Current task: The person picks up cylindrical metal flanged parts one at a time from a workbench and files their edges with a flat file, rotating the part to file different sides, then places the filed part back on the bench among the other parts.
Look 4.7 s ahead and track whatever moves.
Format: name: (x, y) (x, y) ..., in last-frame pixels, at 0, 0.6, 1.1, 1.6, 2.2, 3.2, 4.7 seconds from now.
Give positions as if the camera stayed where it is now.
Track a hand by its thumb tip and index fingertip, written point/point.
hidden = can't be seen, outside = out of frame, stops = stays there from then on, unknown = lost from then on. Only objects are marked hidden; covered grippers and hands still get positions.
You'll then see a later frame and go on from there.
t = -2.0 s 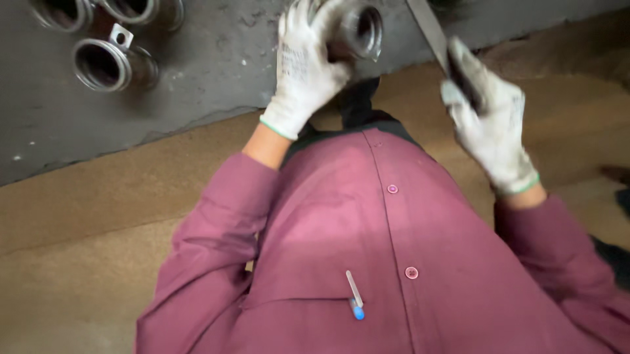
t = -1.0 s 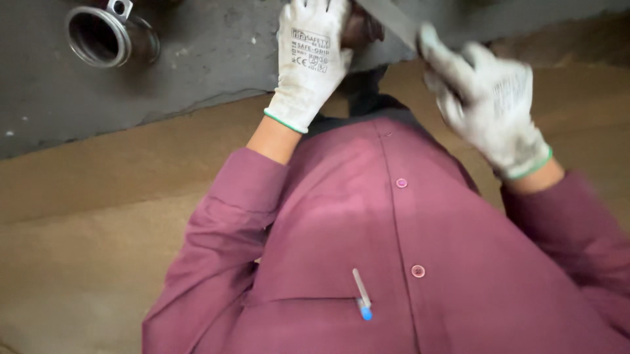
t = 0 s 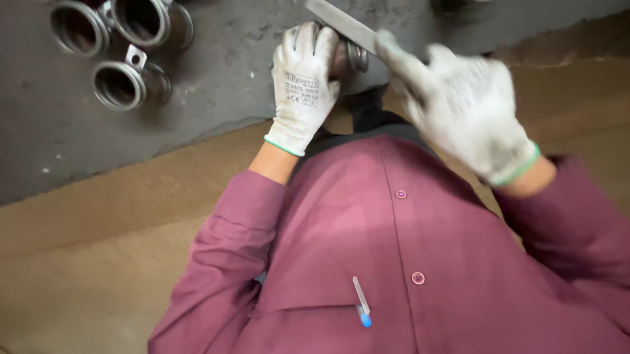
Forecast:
flat metal file: (359, 33) (442, 55) (418, 80) (397, 112) (351, 114) (389, 110) (370, 71)
flanged metal cylinder with tab: (346, 55) (329, 56) (338, 71) (345, 77) (376, 94) (356, 82) (302, 43)
left hand: (333, 84)/(331, 28) (297, 40)/(346, 36) (297, 33)/(369, 31) (313, 61)/(357, 73) (342, 86)/(369, 70) (321, 60)/(359, 72) (309, 45)/(293, 48)
right hand: (408, 85)/(395, 46) (452, 101)/(459, 66) (443, 123)/(449, 86) (428, 151)/(419, 111) (421, 153)/(396, 118) (434, 136)/(421, 103) (400, 107)/(390, 72)

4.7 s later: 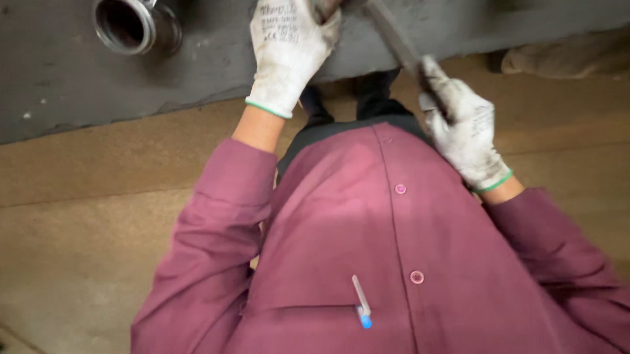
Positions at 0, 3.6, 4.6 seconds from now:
flat metal file: (402, 47) hidden (384, 26)
flanged metal cylinder with tab: (330, 7) hidden (350, 20)
left hand: (337, 10)/(319, 11) (353, 14)/(329, 38) (363, 29)/(341, 34)
right hand: (426, 91)/(424, 50) (391, 27)/(396, 19) (396, 58)/(398, 21)

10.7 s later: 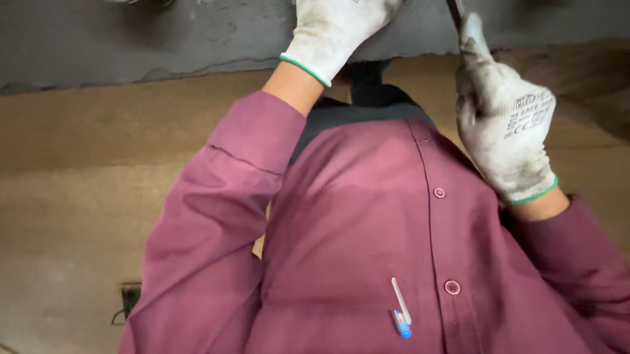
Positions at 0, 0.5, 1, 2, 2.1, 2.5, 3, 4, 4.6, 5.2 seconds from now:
flat metal file: (457, 14) (480, 40) (422, 7) outside outside outside outside outside (429, 3) (410, 11)
right hand: (468, 66)/(460, 24) (495, 115)/(495, 68) (425, 51)/outside (405, 29)/outside (396, 13)/outside outside (416, 42)/outside (415, 43)/outside (430, 58)/(430, 10) (443, 83)/(453, 40)

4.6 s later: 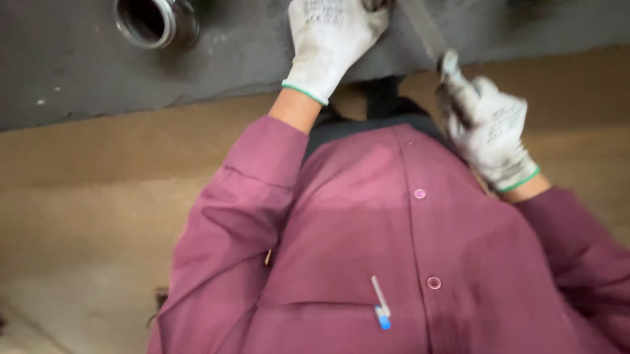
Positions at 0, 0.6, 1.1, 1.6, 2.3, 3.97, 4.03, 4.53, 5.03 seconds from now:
flat metal file: (426, 31) (412, 38) (508, 38) (472, 82) (471, 68) (495, 64) (498, 62) (485, 15) (456, 34)
flanged metal cylinder with tab: (376, 4) outside outside (393, 0) outside hidden hidden outside outside
left hand: (381, 2)/(368, 8) (378, 10)/(363, 16) (378, 22)/outside (383, 36)/outside outside outside outside outside unknown
right hand: (431, 81)/(426, 38) (449, 102)/(454, 63) (505, 97)/(520, 60) (497, 125)/(505, 86) (475, 123)/(492, 91) (490, 121)/(500, 92) (492, 121)/(502, 91) (479, 68)/(502, 31) (462, 85)/(494, 50)

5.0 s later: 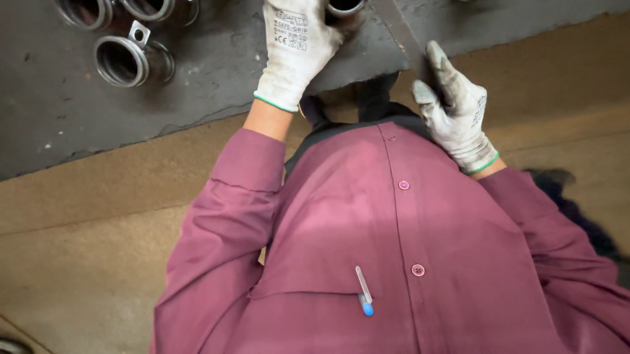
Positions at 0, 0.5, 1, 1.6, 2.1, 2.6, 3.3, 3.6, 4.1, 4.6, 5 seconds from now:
flat metal file: (404, 37) (347, 24) (417, 35) (297, 35) (361, 10) (368, 18) (468, 60) (515, 81) (550, 105) (490, 60) outside
flanged metal cylinder with tab: outside (330, 19) (338, 22) (384, 26) (365, 8) (369, 18) outside outside outside stops
flanged metal cylinder with tab: outside outside outside outside outside outside outside outside outside outside (426, 6)
right hand: (420, 83)/(440, 47) (378, 70)/(369, 27) (406, 49)/(405, 24) (395, 91)/(383, 50) (400, 86)/(405, 51) (392, 76)/(396, 35) (465, 126)/(475, 97) (488, 148)/(504, 120) (481, 170)/(497, 141) (484, 114)/(501, 80) (470, 57)/(491, 6)

